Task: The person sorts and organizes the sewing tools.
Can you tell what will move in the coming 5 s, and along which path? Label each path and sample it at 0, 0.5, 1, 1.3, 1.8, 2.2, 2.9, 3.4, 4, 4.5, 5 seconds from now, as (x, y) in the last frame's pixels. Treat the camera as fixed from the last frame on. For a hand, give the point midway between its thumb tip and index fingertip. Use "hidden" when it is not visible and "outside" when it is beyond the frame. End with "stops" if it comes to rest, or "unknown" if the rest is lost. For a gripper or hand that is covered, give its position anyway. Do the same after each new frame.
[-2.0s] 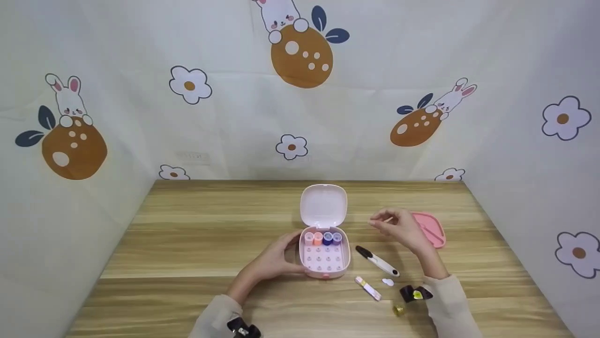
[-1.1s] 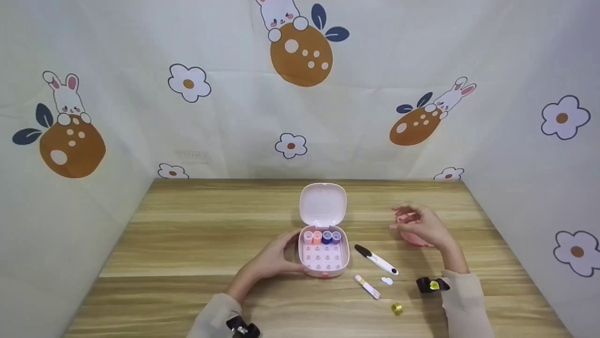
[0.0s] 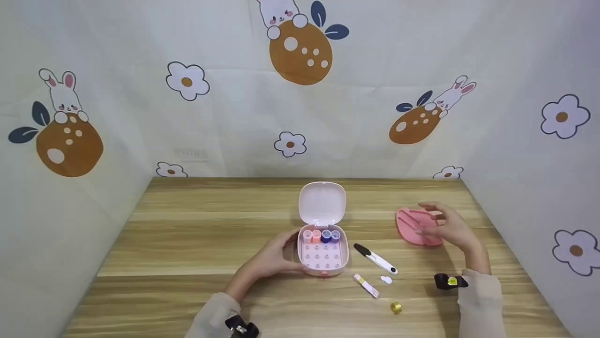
pink plastic insert tray: (418, 227) (418, 227) (418, 227) (418, 227) (419, 226) (420, 226) (418, 225) (417, 225) (409, 225) (404, 225) (395, 228)
right hand: (416, 221) (419, 225) (421, 230) (419, 230) (421, 231) (421, 230) (419, 230) (417, 230) (411, 230) (404, 229) (395, 232)

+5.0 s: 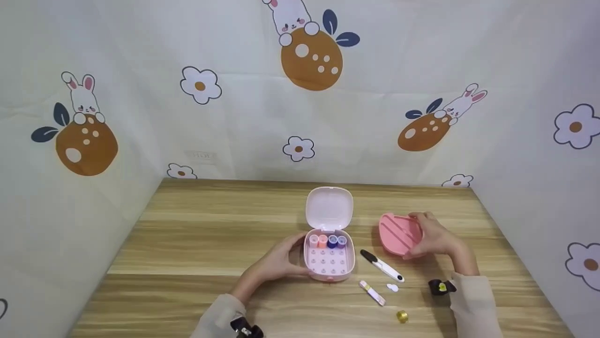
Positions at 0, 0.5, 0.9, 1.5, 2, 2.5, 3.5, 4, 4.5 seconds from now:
pink plastic insert tray: (402, 235) (393, 236) (383, 239) (368, 243) (354, 247) (342, 248) (327, 250) stops
right hand: (402, 239) (393, 240) (386, 243) (370, 246) (357, 250) (346, 252) (332, 253) stops

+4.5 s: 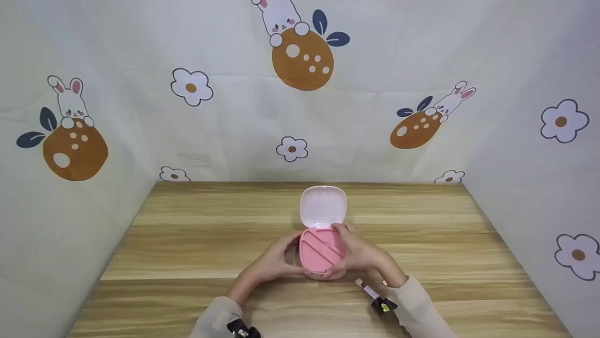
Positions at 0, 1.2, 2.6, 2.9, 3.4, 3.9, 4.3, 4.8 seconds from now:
right hand: (326, 251) (330, 250) (349, 255) (354, 260) (359, 275) (361, 286) stops

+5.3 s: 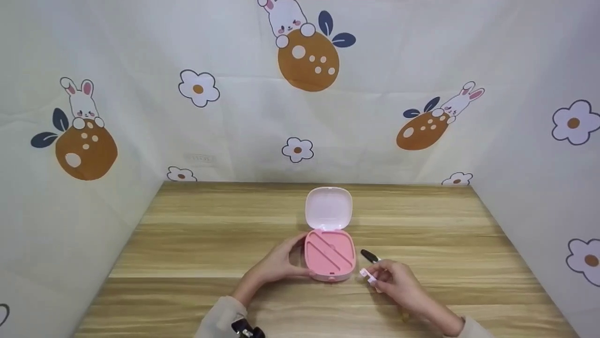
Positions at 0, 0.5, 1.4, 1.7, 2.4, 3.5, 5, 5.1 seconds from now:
small white tube with yellow label: (371, 279) (369, 272) (361, 263) (356, 261) (346, 255) (330, 251) (318, 255) (318, 255)
right hand: (365, 283) (363, 275) (356, 265) (350, 262) (341, 258) (326, 255) (314, 252) (314, 252)

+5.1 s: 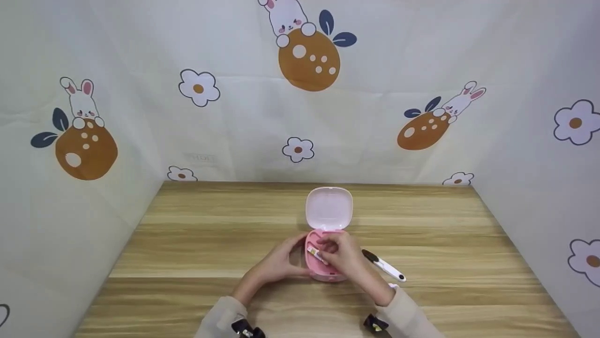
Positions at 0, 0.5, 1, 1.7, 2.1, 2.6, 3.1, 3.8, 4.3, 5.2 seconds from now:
right hand: (314, 252) (316, 253) (319, 250) (329, 254) (337, 259) (350, 260) (367, 267) (390, 294) (395, 311) (402, 319)

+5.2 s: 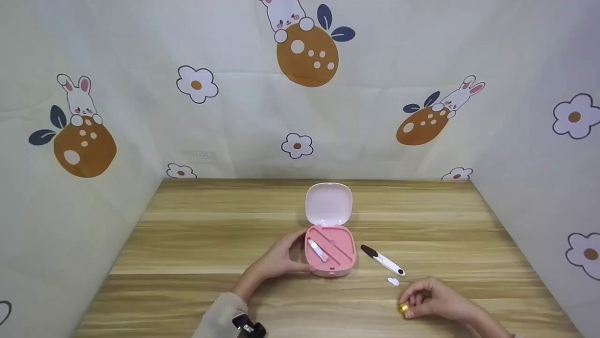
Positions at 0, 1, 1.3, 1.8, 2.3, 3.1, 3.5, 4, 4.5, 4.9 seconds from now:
gold thimble ring: (403, 308) (400, 296) (399, 293) (388, 283) (380, 271) (365, 260) (357, 255) (347, 251) (336, 249) (332, 250)
right hand: (401, 313) (399, 301) (397, 298) (385, 287) (376, 276) (362, 263) (354, 258) (344, 256) (334, 254) (330, 254)

